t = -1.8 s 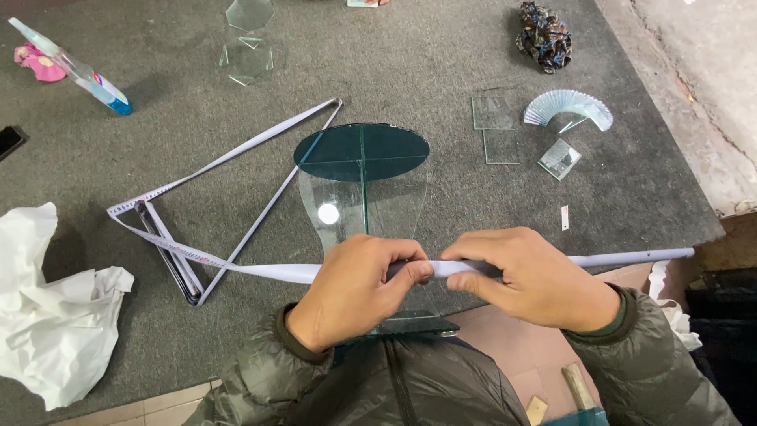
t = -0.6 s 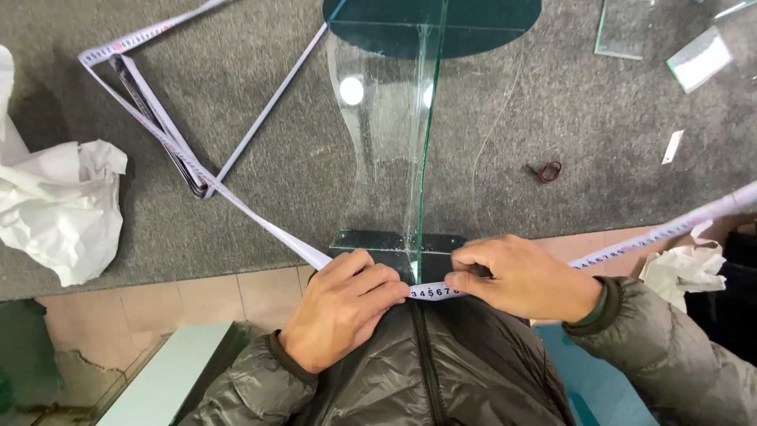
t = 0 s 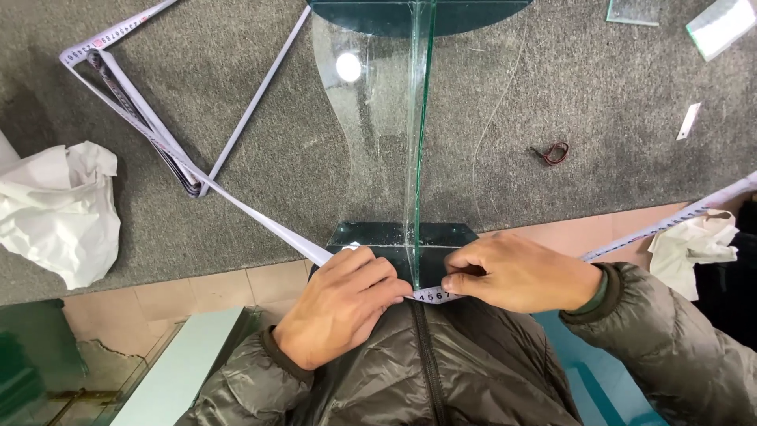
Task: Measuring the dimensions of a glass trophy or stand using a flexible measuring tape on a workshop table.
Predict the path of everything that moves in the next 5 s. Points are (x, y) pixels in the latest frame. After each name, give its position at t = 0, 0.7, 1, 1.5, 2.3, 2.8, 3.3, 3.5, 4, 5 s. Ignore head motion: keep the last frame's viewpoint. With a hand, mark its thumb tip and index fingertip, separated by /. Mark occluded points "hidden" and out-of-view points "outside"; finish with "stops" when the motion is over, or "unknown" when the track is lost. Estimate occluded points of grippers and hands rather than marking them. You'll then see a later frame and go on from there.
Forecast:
white measuring tape: (428, 295) (415, 298) (422, 298) (407, 298) (411, 295) (411, 293) (412, 275) (412, 278) (413, 286) (413, 278)
left hand: (398, 288)/(402, 293) (388, 294)/(376, 306) (380, 301)/(373, 308) (384, 297)/(368, 288) (401, 294)/(362, 298) (389, 288)/(368, 295) (383, 275)/(391, 269) (386, 280)/(383, 280) (378, 282)/(384, 274) (396, 273)/(401, 279)
right hand: (442, 280)/(484, 282) (434, 288)/(464, 290) (433, 286)/(459, 288) (426, 284)/(458, 288) (422, 289)/(472, 286) (429, 287)/(469, 290) (456, 281)/(444, 277) (452, 284)/(443, 286) (445, 296)/(458, 290) (443, 271)/(428, 271)

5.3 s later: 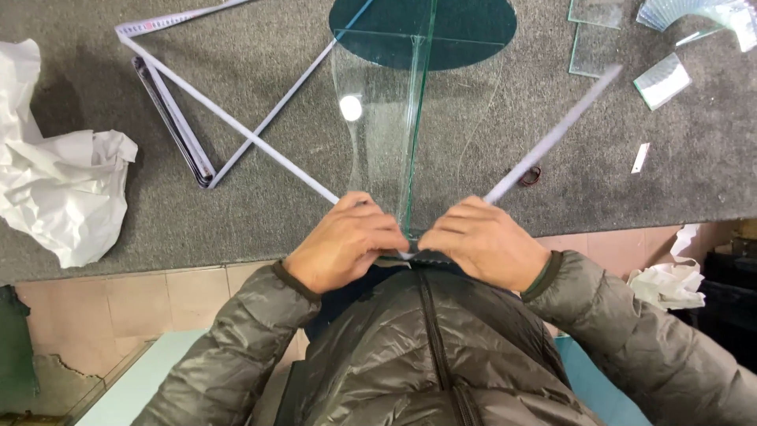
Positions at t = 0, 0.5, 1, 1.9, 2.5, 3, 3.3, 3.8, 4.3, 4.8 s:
left hand: (395, 244)/(397, 254) (397, 260)/(387, 251) (396, 261)/(383, 252) (398, 261)/(376, 258) (394, 262)/(373, 257) (397, 254)/(372, 252) (398, 251)/(373, 249) (401, 250)/(375, 244) (397, 242)/(379, 243) (405, 242)/(384, 245)
right hand: (432, 243)/(429, 250) (417, 254)/(424, 254) (421, 247)/(427, 245) (418, 256)/(424, 256) (417, 251)/(417, 250) (414, 254)/(423, 251) (410, 249)/(423, 250) (410, 256)/(423, 256) (411, 260)/(422, 259) (415, 250)/(420, 252)

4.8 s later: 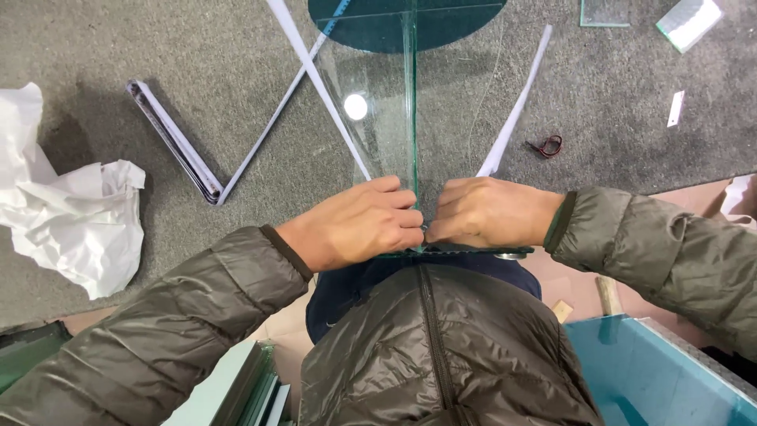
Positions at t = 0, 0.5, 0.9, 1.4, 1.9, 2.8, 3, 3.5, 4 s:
white measuring tape: (423, 231) (421, 253) (421, 251) (430, 249) (428, 244) (431, 253) stops
left hand: (419, 232)/(397, 239) (383, 200)/(379, 173) (365, 164)/(391, 167) (368, 166)/(383, 195) (361, 129)/(381, 158) (366, 158)/(377, 184) (359, 183)/(369, 200) (356, 166)/(369, 187) (355, 164)/(374, 185)
right hand: (432, 240)/(439, 241) (509, 197)/(553, 234) (614, 202)/(585, 244) (547, 138)/(493, 171) (507, 124)/(472, 166) (502, 146)/(496, 173) (499, 111)/(492, 154) (502, 144)/(499, 169) (505, 166)/(498, 188)

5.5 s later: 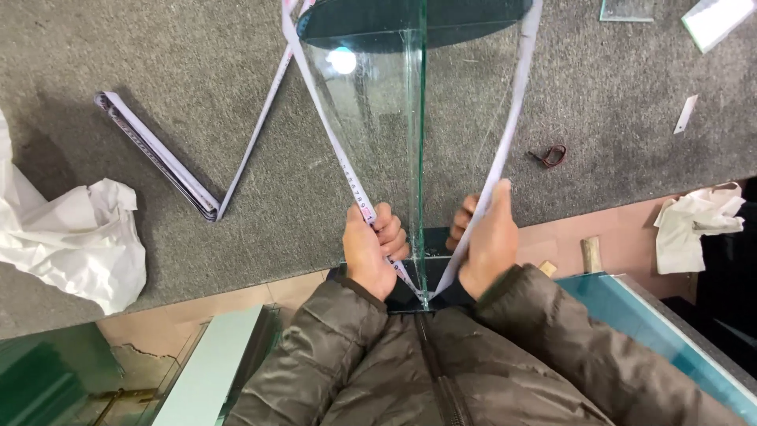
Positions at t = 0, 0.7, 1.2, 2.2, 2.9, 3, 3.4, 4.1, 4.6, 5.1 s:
white measuring tape: (425, 298) (418, 291) (418, 290) (433, 282) (434, 275) (434, 277) (430, 273) stops
left hand: (357, 200)/(374, 228) (384, 194)/(375, 231) (359, 169)/(375, 201) (355, 179)/(367, 204) (354, 179)/(363, 201) (355, 180)/(364, 201) (353, 169)/(368, 204) (371, 182)/(392, 197) (370, 173)/(389, 200) (384, 171)/(401, 190)
right hand: (496, 186)/(482, 219) (486, 192)/(481, 225) (468, 190)/(460, 230) (477, 193)/(487, 227) (473, 197)/(489, 226) (469, 193)/(485, 226) (456, 197)/(468, 207) (458, 181)/(469, 216) (449, 188)/(469, 206) (455, 194)/(468, 214)

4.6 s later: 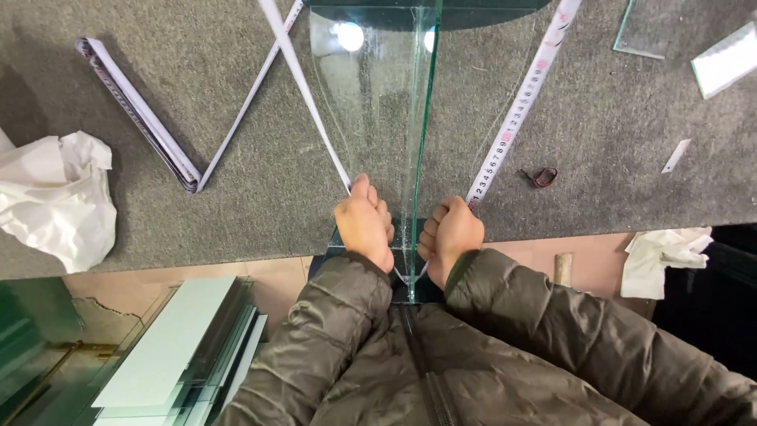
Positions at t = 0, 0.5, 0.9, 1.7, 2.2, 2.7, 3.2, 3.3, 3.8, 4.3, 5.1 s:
left hand: (361, 177)/(377, 208) (376, 174)/(391, 195) (368, 171)/(386, 197) (371, 173)/(392, 197) (374, 172)/(395, 190) (337, 189)/(316, 174) (364, 252)/(365, 256) (343, 261)/(345, 259) (293, 272)/(307, 264) (297, 279)/(287, 281) (348, 249)/(346, 255)
right hand: (439, 202)/(455, 225) (443, 212)/(453, 235) (440, 199)/(447, 215) (445, 199)/(448, 218) (448, 195)/(443, 210) (463, 251)/(505, 279) (458, 268)/(493, 276) (467, 268)/(500, 279) (506, 281)/(510, 274) (519, 278)/(525, 279) (451, 256)/(478, 280)

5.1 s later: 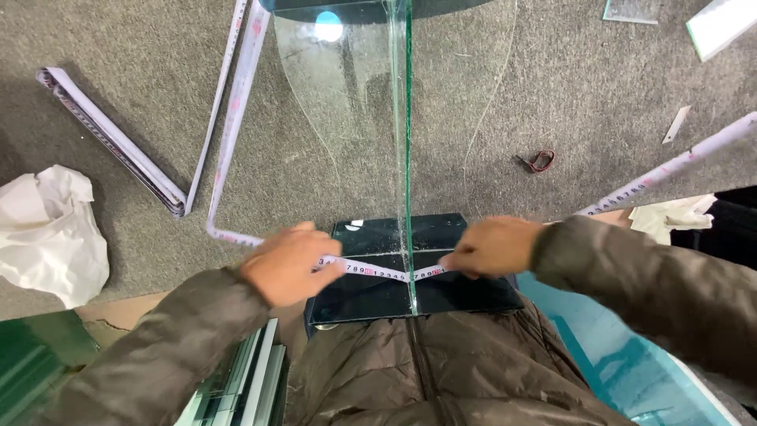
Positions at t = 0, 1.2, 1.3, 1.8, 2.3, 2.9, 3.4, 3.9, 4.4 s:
white measuring tape: (405, 276) (405, 263) stops
left hand: (339, 260)/(339, 265) (385, 247)/(381, 266) (384, 249)/(381, 266) (387, 258)/(389, 258) (393, 256)/(385, 257) (385, 255)/(380, 256) (390, 261)/(383, 261) (392, 260)/(380, 261) (385, 254)/(381, 254)
right hand: (449, 255)/(479, 277) (426, 255)/(439, 265) (429, 249)/(442, 261) (437, 255)/(424, 255) (424, 253)/(435, 259) (425, 246)/(427, 253) (429, 253)/(421, 258) (412, 260)/(429, 253) (428, 258)/(447, 266)

